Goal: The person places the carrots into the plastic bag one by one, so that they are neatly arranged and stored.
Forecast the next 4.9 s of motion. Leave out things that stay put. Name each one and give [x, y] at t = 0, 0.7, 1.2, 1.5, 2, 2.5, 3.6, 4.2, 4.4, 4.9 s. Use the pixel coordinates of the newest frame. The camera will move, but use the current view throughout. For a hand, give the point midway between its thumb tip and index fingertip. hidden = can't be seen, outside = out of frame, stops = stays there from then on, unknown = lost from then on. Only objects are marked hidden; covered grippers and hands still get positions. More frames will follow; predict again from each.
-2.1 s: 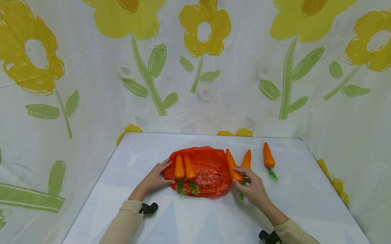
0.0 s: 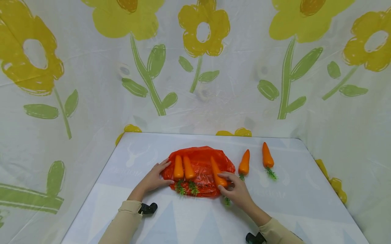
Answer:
orange toy carrot: [218, 174] [212, 174] [207, 172] [205, 172] [203, 171] [200, 169] stops
right hand: [217, 182] [211, 181] [206, 180] [203, 179] [201, 176] [197, 173] [195, 173] [196, 173] [197, 173] [202, 172]

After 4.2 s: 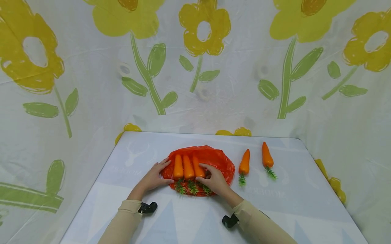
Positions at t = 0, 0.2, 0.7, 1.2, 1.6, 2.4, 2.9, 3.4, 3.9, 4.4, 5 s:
right hand: [196, 172] [197, 172] [202, 171] [207, 172] [211, 173] [217, 171] [221, 168] [227, 167] [233, 166] [238, 164] [244, 165]

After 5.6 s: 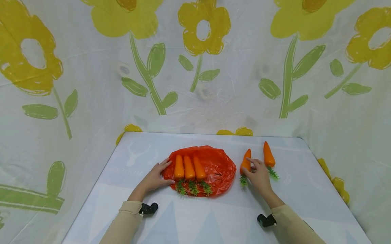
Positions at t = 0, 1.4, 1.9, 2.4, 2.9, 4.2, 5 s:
orange toy carrot: [246, 163] [253, 165] [254, 165] [254, 166] [254, 165] [247, 164] [241, 165]
right hand: [244, 164] [251, 171] [251, 171] [251, 171] [251, 171] [245, 171] [240, 171]

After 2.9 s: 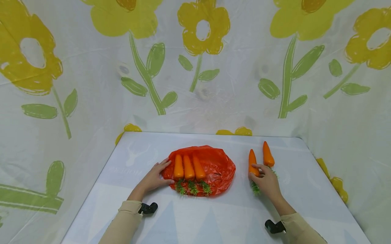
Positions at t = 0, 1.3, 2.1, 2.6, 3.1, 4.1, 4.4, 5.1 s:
orange toy carrot: [253, 165] [246, 164] [240, 165] [237, 165] [232, 165] [225, 168] [222, 170] [217, 170]
right hand: [251, 171] [244, 170] [239, 171] [235, 171] [231, 173] [224, 175] [221, 177] [215, 177]

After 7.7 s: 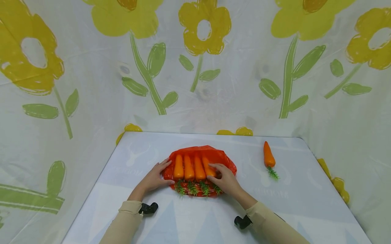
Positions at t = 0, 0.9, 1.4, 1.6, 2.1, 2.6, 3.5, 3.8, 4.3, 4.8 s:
right hand: [206, 172] [213, 171] [218, 171] [220, 170] [225, 170] [230, 170] [239, 168] [243, 167] [249, 164] [255, 163]

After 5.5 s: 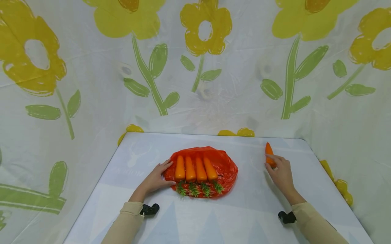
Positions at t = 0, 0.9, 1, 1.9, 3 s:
orange toy carrot: [270, 155] [270, 156] [270, 156] [267, 161] [266, 166]
right hand: [266, 161] [268, 159] [268, 159] [265, 167] [263, 172]

